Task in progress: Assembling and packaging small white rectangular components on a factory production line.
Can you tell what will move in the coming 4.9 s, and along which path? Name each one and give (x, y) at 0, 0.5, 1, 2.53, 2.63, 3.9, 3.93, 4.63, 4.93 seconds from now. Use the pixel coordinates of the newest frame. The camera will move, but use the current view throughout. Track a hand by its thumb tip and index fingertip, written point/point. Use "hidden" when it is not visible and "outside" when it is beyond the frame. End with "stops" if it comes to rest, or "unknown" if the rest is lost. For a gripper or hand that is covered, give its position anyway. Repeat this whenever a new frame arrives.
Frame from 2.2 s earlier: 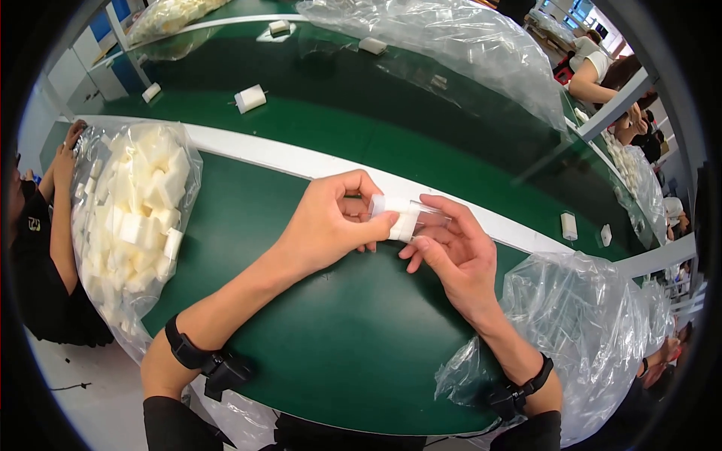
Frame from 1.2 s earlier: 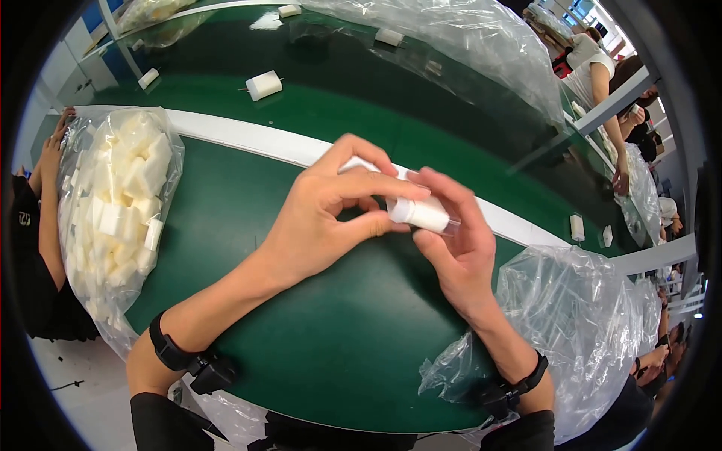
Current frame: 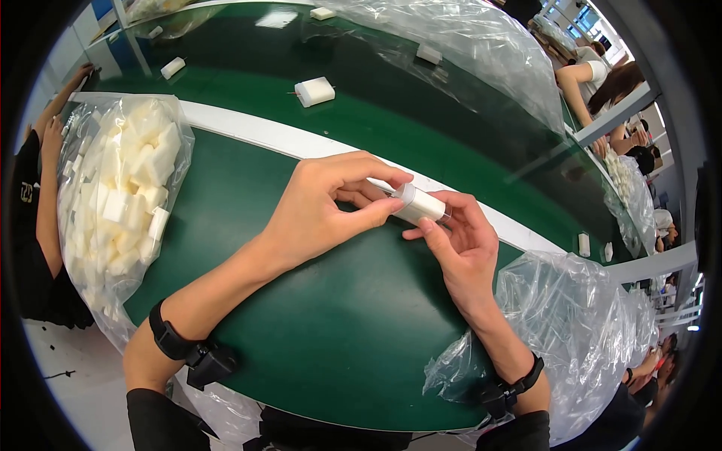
white charger plug in clear film sleeve: (421, 205) (416, 224) (422, 217) (419, 226) (421, 228) (422, 231) (423, 232) (423, 236) (413, 240)
left hand: (388, 209)/(404, 180) (387, 226)/(390, 213) (392, 225)/(398, 202) (385, 229)/(390, 217) (385, 231)/(390, 218) (395, 233)/(397, 223) (395, 234)/(397, 223) (402, 231)/(406, 221) (404, 264)/(423, 211)
right hand: (424, 222)/(426, 190) (415, 229)/(415, 207) (421, 226)/(416, 204) (417, 235)/(421, 212) (419, 235)/(423, 212) (422, 230)/(426, 209) (422, 231)/(426, 209) (427, 230)/(426, 214) (421, 231)/(431, 194)

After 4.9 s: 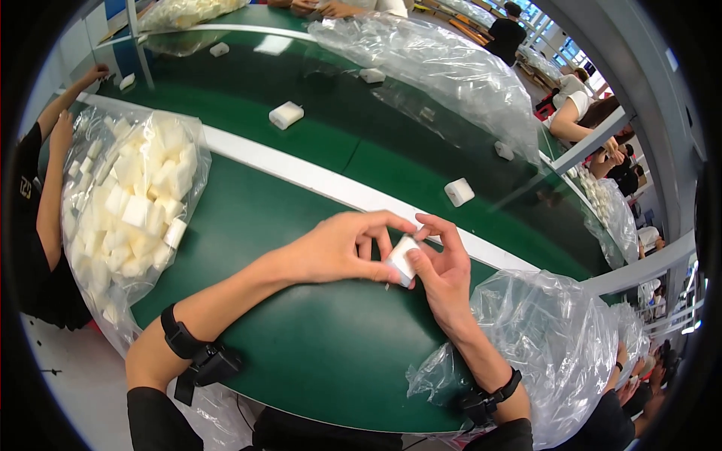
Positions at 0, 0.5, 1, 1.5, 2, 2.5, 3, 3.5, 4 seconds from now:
white charger plug in clear film sleeve: (403, 259) (387, 248) (371, 248) (355, 226) (350, 222) (357, 228) (383, 244) (396, 243) (392, 240)
left hand: (395, 279)/(412, 235) (391, 279)/(398, 232) (388, 274)/(390, 234) (384, 263)/(380, 205) (380, 267)/(375, 192) (368, 257)/(366, 222) (389, 269)/(383, 251) (389, 272)/(413, 213) (392, 269)/(417, 210)
right hand: (409, 252)/(419, 220) (400, 271)/(411, 225) (392, 272)/(401, 231) (390, 262)/(404, 214) (378, 264)/(397, 216) (375, 263)/(395, 217) (400, 273)/(421, 225) (404, 273)/(426, 220) (401, 266)/(418, 211)

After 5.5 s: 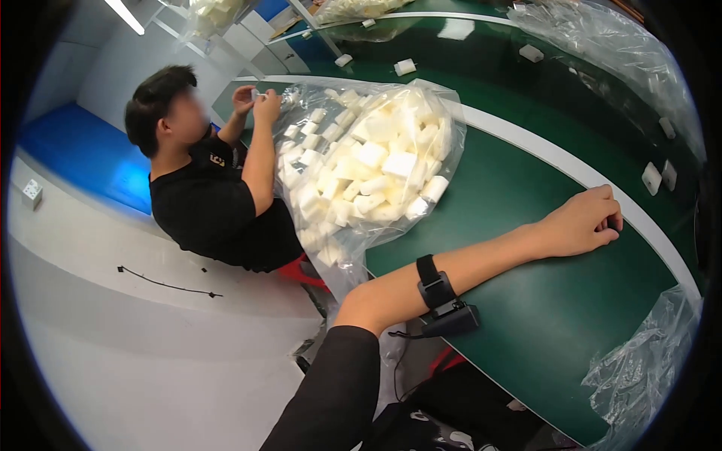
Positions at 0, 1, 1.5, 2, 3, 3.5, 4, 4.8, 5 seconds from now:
left hand: (613, 238)/(612, 231) (613, 239)/(612, 237) (607, 243)/(605, 242) (607, 242)/(608, 238) (603, 243)/(606, 239) (602, 243)/(605, 239) (603, 243)/(605, 239) (628, 327)/(634, 302) (626, 367)/(633, 333)

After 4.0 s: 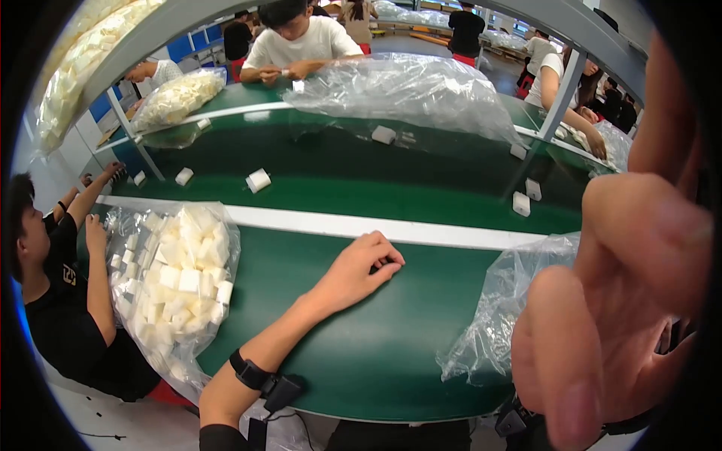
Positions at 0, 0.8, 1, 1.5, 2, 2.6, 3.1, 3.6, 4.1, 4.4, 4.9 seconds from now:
left hand: (395, 270)/(396, 266) (455, 317)/(453, 296) (483, 341)/(473, 314) (479, 351)/(478, 345) (471, 350)/(468, 345) (450, 349)/(472, 320) (430, 364)/(439, 359) (454, 362)/(470, 342) (467, 371)/(471, 348) (462, 373)/(473, 352) (459, 373)/(467, 355)
right hand: (691, 238)/(640, 121) (464, 136)/(430, 141) (446, 125)/(414, 136) (448, 126)/(418, 142) (360, 219)/(361, 214) (324, 238)/(328, 227) (328, 226)/(330, 225) (335, 223)/(335, 222) (337, 213)/(336, 214) stops

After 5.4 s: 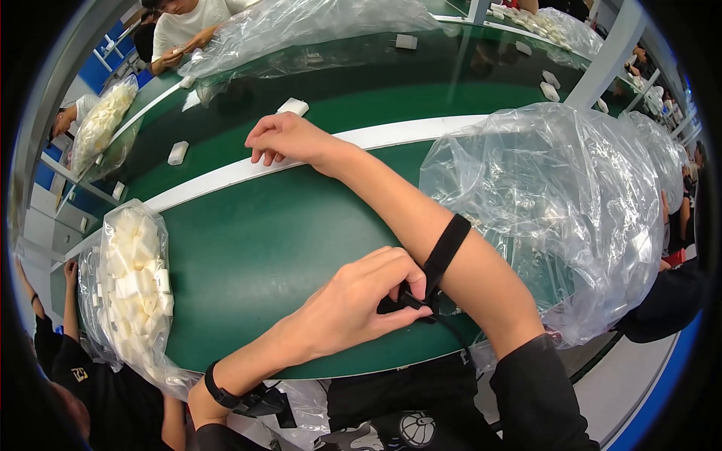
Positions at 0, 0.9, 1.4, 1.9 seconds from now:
left hand: (420, 308)/(418, 285) (404, 300)/(390, 300) (430, 264)/(427, 245) (432, 257)/(438, 239)
right hand: (248, 142)/(249, 147) (260, 159)/(255, 160) (257, 167)/(258, 166) (258, 165)/(257, 165)

